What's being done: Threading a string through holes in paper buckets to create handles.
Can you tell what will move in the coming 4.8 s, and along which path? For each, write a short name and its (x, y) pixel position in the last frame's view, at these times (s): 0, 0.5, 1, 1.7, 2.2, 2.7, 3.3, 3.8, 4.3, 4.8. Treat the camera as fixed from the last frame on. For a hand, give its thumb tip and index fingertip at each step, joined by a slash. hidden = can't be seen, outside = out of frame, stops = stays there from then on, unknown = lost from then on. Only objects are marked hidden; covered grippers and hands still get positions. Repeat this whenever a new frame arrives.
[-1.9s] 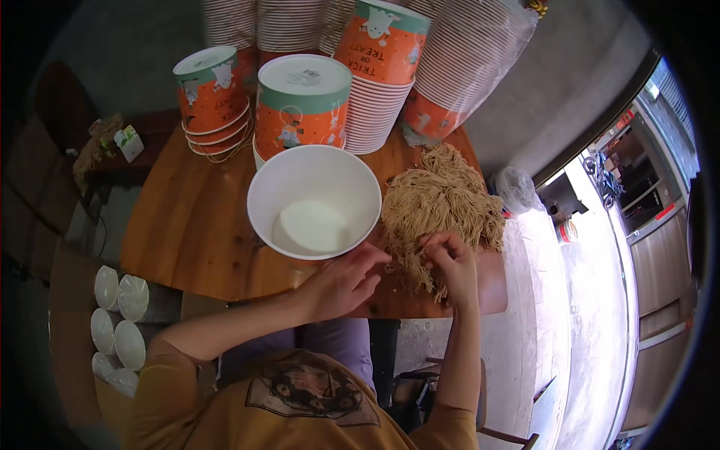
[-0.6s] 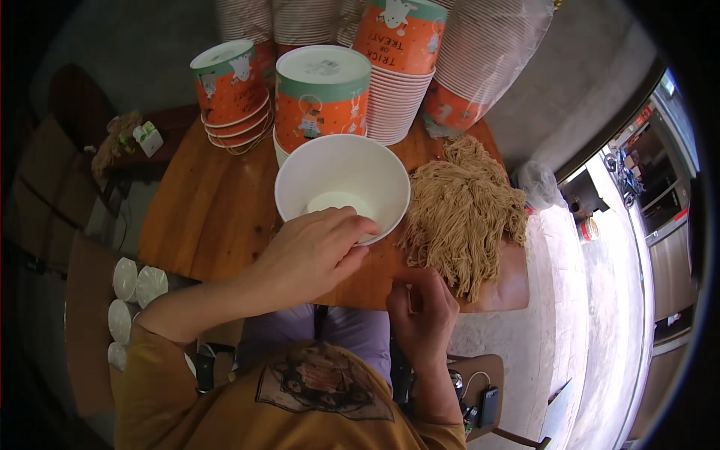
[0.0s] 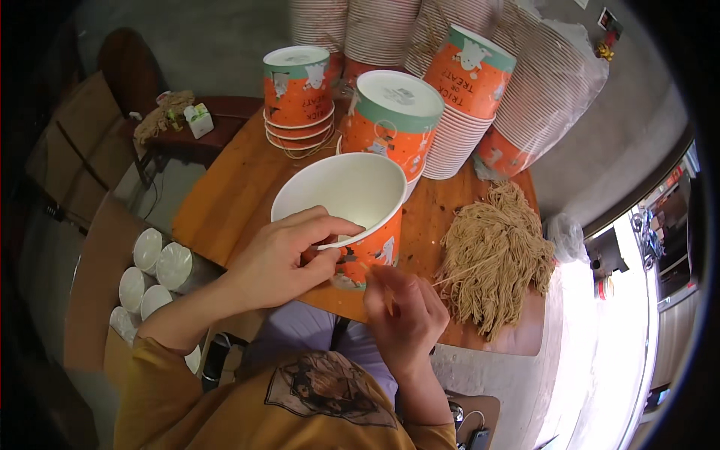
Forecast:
orange paper bucket with white interior: (343, 211) (338, 206) (341, 207) (351, 216) (360, 213) (360, 223) (326, 206) (334, 208) stops
single tan twine string: (441, 281) (437, 277) (365, 258) (398, 262) (406, 255) (418, 257) (445, 255) (398, 237) (388, 275) (390, 249)
left hand: (329, 255)/(353, 233) (331, 258)/(354, 237) (341, 263)/(363, 237) (392, 258)/(388, 258) (395, 240)/(397, 230) (400, 276)/(406, 267) (377, 240)/(371, 244) (386, 252)/(383, 253) (392, 247)/(385, 258) (384, 247)/(388, 249)
right hand: (373, 281)/(379, 275) (373, 266)/(374, 260) (374, 269)/(378, 262) (400, 269)/(407, 269) (408, 263)/(414, 254) (431, 242)/(425, 245) (385, 244)/(388, 238) (416, 206)/(409, 204) (397, 259)/(406, 256) (385, 262)/(391, 260)

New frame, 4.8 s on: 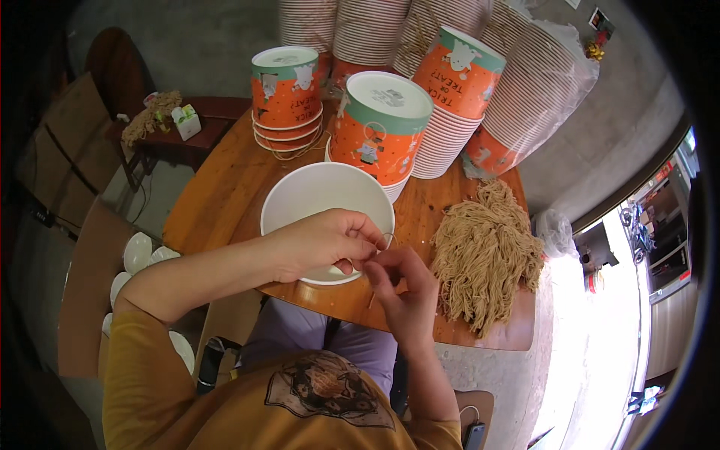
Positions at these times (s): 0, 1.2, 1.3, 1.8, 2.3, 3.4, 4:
single tan twine string: (380, 250) (382, 276) (383, 277) (378, 272) stops
left hand: (374, 249)/(379, 251) (374, 260)/(386, 245) (375, 260)/(386, 247) (370, 257)/(388, 238) (369, 257)/(371, 250) (372, 260)/(384, 241) (374, 261)/(377, 252)
right hand: (376, 263)/(381, 261) (403, 260)/(407, 259) (403, 259)/(407, 257) (388, 262)/(397, 260) (382, 266)/(392, 262) stops

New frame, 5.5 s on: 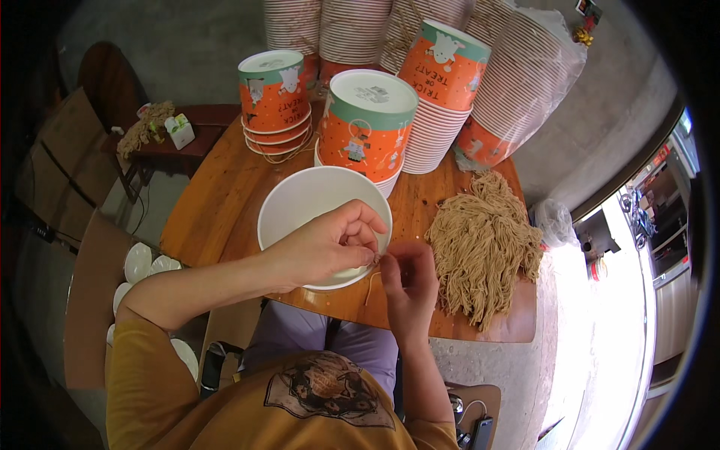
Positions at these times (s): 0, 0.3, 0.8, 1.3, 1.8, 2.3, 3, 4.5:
right hand: (386, 257)/(392, 255) (377, 270)/(391, 258) (380, 269)/(388, 259) (383, 261)/(384, 255) (381, 268)/(390, 258) (378, 279)/(390, 268) (380, 267)/(385, 261) (382, 279)/(386, 276)

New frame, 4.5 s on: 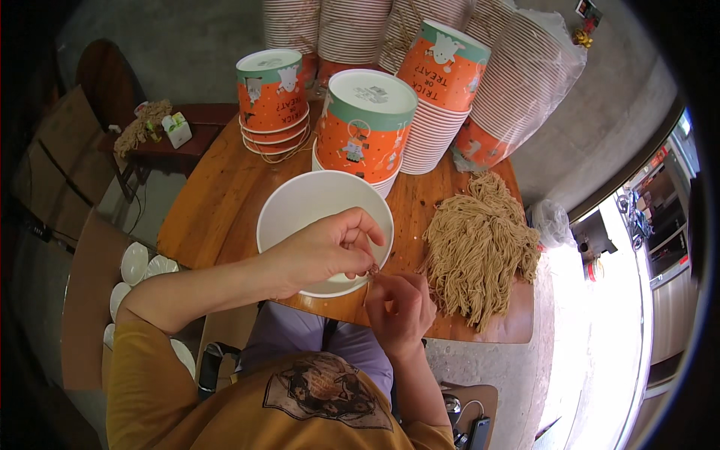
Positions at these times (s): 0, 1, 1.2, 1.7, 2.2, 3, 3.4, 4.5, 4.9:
orange paper bucket with white interior: (325, 223) (325, 223) (324, 223) (325, 224) (324, 224) (324, 225) (325, 225) (325, 227) (361, 233)
single tan twine string: (370, 277) (371, 276) (371, 276) (374, 276) (373, 276) (381, 276) (374, 275) (385, 282) (357, 245)
left hand: (371, 264)/(381, 245) (373, 260)/(380, 242) (373, 261)/(380, 242) (372, 273)/(384, 244) (359, 265)/(363, 258) (366, 269)/(362, 261) (366, 270)/(361, 261) (350, 293)/(343, 268) (314, 276)/(321, 270)
right hand: (381, 280)/(384, 277) (382, 276)/(399, 261) (382, 274)/(397, 256) (383, 270)/(393, 265) (385, 269)/(393, 265) (377, 281)/(390, 263) (383, 278)/(391, 271) (408, 295)/(415, 288) (378, 231)/(381, 230)

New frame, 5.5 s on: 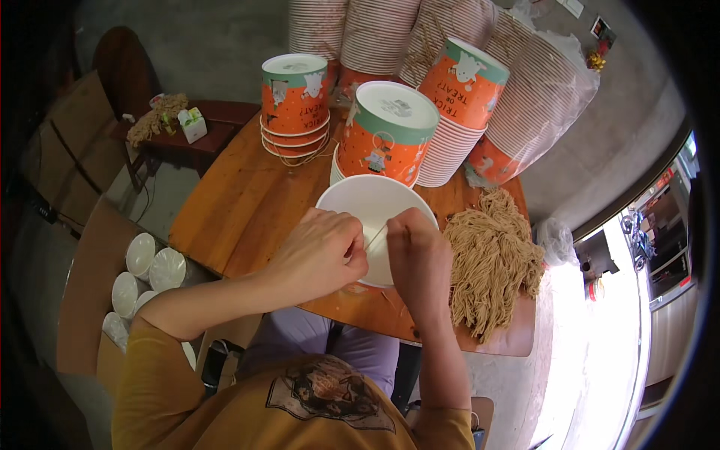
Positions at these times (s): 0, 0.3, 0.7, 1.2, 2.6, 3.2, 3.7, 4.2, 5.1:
orange paper bucket with white interior: (376, 231) (370, 230) (367, 231) (367, 228) (334, 219) (334, 219) (331, 213) stops
single tan twine string: (376, 236) (379, 238) (374, 240) (378, 219) (399, 226) (395, 227) (387, 215) stops
left hand: (358, 255)/(350, 250) (347, 279)/(344, 266) (341, 286)/(348, 272) (294, 224)/(301, 218) (377, 329)/(368, 339) (371, 318)/(351, 317) (350, 262)/(351, 251) (348, 259)/(351, 252) (351, 260)/(355, 244)
right hand: (396, 223)/(402, 228) (408, 215)/(416, 224) (400, 218)/(406, 226) (440, 210)/(428, 212) (454, 256)/(444, 246) (374, 318)/(377, 306) (377, 294)/(382, 288) (369, 285)/(371, 280) (367, 270)/(379, 270)

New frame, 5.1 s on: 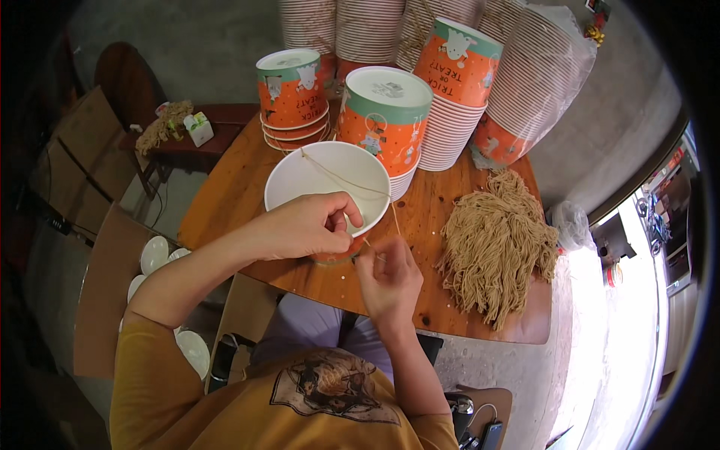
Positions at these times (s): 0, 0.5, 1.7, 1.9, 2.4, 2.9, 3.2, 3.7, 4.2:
single tan twine string: (382, 195) (383, 195) (373, 195) (378, 196) (337, 180) (367, 193) (369, 195) (331, 180) (334, 180)
left hand: (348, 244)/(353, 229) (346, 246)/(356, 228) (373, 227)/(377, 230) (378, 218)/(379, 224) (382, 231)/(381, 236) (387, 232)/(388, 238) (389, 233)/(389, 239) (387, 228)/(392, 229) (378, 240)/(390, 225)
right hand: (367, 255)/(379, 255) (363, 246)/(373, 249) (384, 235)/(384, 232) (386, 239)/(386, 233) (392, 209)/(386, 204) (415, 230)/(408, 221) (397, 246)/(408, 240) (378, 250)/(386, 244) (392, 242)/(399, 232)

